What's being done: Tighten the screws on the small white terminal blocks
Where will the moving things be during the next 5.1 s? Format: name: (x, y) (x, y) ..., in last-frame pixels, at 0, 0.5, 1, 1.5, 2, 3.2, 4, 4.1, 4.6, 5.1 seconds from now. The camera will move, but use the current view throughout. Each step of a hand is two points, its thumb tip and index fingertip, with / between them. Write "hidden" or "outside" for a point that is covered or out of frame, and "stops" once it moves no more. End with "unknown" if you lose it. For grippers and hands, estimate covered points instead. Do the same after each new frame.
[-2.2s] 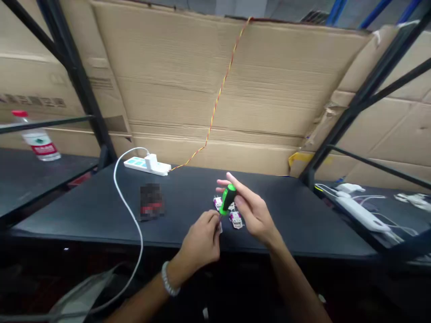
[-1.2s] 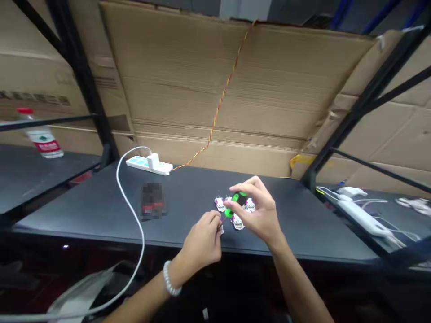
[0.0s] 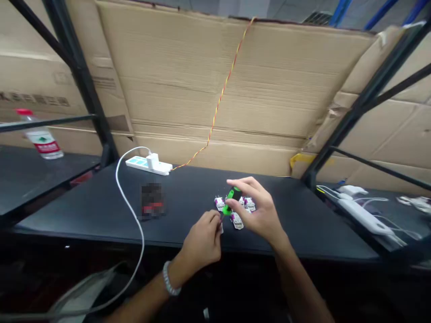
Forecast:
green and black screwdriver: (230, 203) (229, 204) (233, 204) (301, 213) (306, 213) (300, 214) (304, 215) (302, 215) (301, 215) (297, 215)
white and purple terminal block: (221, 229) (221, 229) (220, 227) (222, 220) hidden (215, 217) (217, 225) (219, 222) (218, 225) (219, 226)
left hand: (217, 231)/(224, 230) (217, 231)/(223, 229) (216, 232)/(222, 231) (224, 217)/(229, 221) (231, 223)/(233, 229) (231, 230)/(238, 238) (221, 232)/(226, 236) (221, 228)/(223, 232) (220, 222)/(222, 230) (220, 224)/(222, 231)
right hand: (230, 201)/(226, 183) (231, 201)/(223, 183) (234, 201)/(232, 183) (307, 207)/(320, 192) (310, 209)/(321, 193) (302, 210)/(308, 193) (306, 209)/(317, 194) (305, 210)/(317, 193) (303, 210)/(313, 193) (299, 211)/(308, 193)

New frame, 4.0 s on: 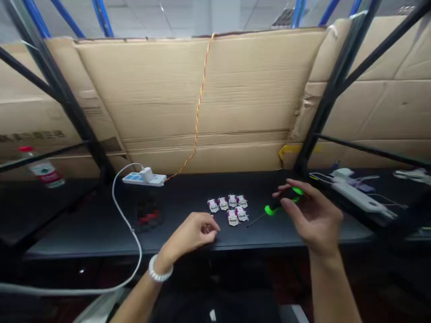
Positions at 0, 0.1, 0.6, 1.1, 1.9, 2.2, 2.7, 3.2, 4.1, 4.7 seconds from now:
green and black screwdriver: (277, 204) (275, 204) (274, 204) (271, 204) (237, 203) (233, 203) (222, 202) (216, 202) stops
left hand: (214, 233)/(219, 235) (213, 229)/(215, 232) (213, 223)/(215, 231) (213, 225)/(216, 231) (216, 229)/(218, 231) (216, 229)/(218, 231) (215, 228)/(216, 230) (213, 228)/(216, 231) (213, 228)/(218, 231) (212, 231)/(219, 230)
right hand: (279, 198)/(285, 182) (279, 199)/(284, 182) (277, 199)/(282, 182) (273, 200)/(278, 183) (238, 201)/(243, 185) (233, 201)/(237, 185) (219, 199)/(220, 178) (213, 199)/(211, 185) (216, 195)/(208, 181) (216, 197)/(209, 181)

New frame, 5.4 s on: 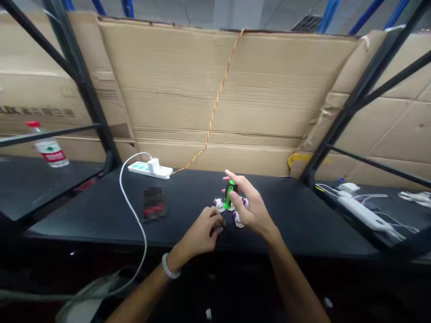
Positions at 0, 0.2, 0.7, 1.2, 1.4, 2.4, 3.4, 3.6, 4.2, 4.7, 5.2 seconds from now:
green and black screwdriver: (230, 198) (230, 199) (228, 199) (229, 200) (230, 200) (232, 202) (231, 201) (231, 200) (232, 201) (230, 201) (259, 200)
white and purple terminal block: (218, 227) (218, 227) (218, 226) (219, 227) (218, 226) (218, 228) (217, 228) (218, 228) (218, 227) (217, 227) (200, 208)
left hand: (218, 230)/(226, 230) (218, 230)/(226, 230) (218, 230)/(225, 230) (218, 230)/(225, 230) (218, 230)/(225, 230) (218, 230)/(225, 230) (218, 230)/(225, 230) (218, 230)/(225, 230) (218, 230)/(225, 230) (218, 229)/(225, 230) (201, 212)/(209, 206)
right hand: (230, 192)/(224, 174) (227, 196)/(222, 181) (226, 199)/(221, 180) (229, 197)/(224, 180) (229, 197)/(225, 180) (229, 196)/(226, 178) (229, 196)/(227, 180) (233, 196)/(226, 177) (226, 195)/(226, 184) (228, 197)/(224, 184) (261, 199)/(261, 184)

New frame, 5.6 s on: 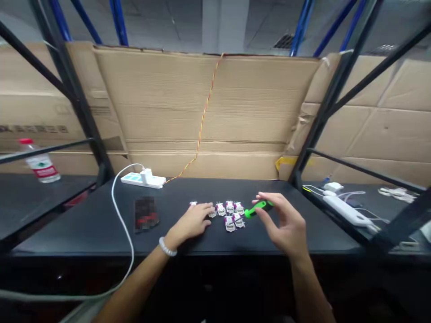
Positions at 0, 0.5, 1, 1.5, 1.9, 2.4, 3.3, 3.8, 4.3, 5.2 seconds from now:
green and black screwdriver: (255, 209) (261, 208) (265, 210) (265, 210) (265, 211) (263, 212) (240, 228) (232, 237) (225, 235) (235, 225)
white and purple terminal block: (211, 212) (206, 228) stops
left hand: (209, 222)/(216, 213) (211, 217)/(214, 219) (212, 217)/(217, 221) (209, 215)/(217, 219) (213, 215)/(215, 220) (211, 217)/(215, 221) (218, 222)/(223, 227) (207, 225)/(213, 230) (198, 235)/(211, 235) (200, 227)/(203, 233)
right hand: (258, 210)/(258, 197) (264, 208)/(264, 196) (267, 208)/(267, 196) (266, 209)/(266, 197) (266, 210)/(265, 199) (264, 210)/(262, 199) (224, 222)/(221, 225) (217, 230)/(212, 235) (208, 231)/(208, 240) (220, 219)/(216, 223)

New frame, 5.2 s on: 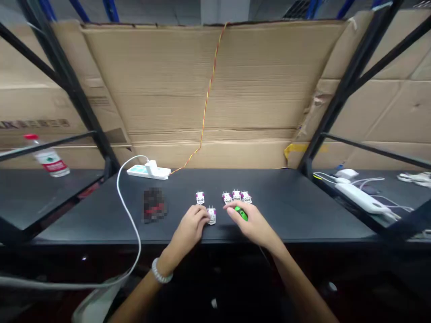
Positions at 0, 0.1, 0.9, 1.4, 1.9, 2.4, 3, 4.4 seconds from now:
green and black screwdriver: (242, 214) (242, 215) (246, 214) (251, 213) (251, 213) (252, 214) (253, 222) (218, 196)
left hand: (207, 216)/(210, 222) (207, 217)/(211, 222) (207, 218)/(211, 222) (206, 217)/(210, 223) (206, 217)/(211, 222) (206, 217)/(210, 223) (208, 222)/(212, 224) (212, 225)/(218, 225)
right hand: (228, 208)/(223, 212) (228, 208)/(223, 212) (231, 207)/(226, 210) (235, 205)/(230, 208) (235, 206)/(231, 209) (234, 207)/(231, 210) (254, 211)/(239, 198) (214, 194)/(210, 178)

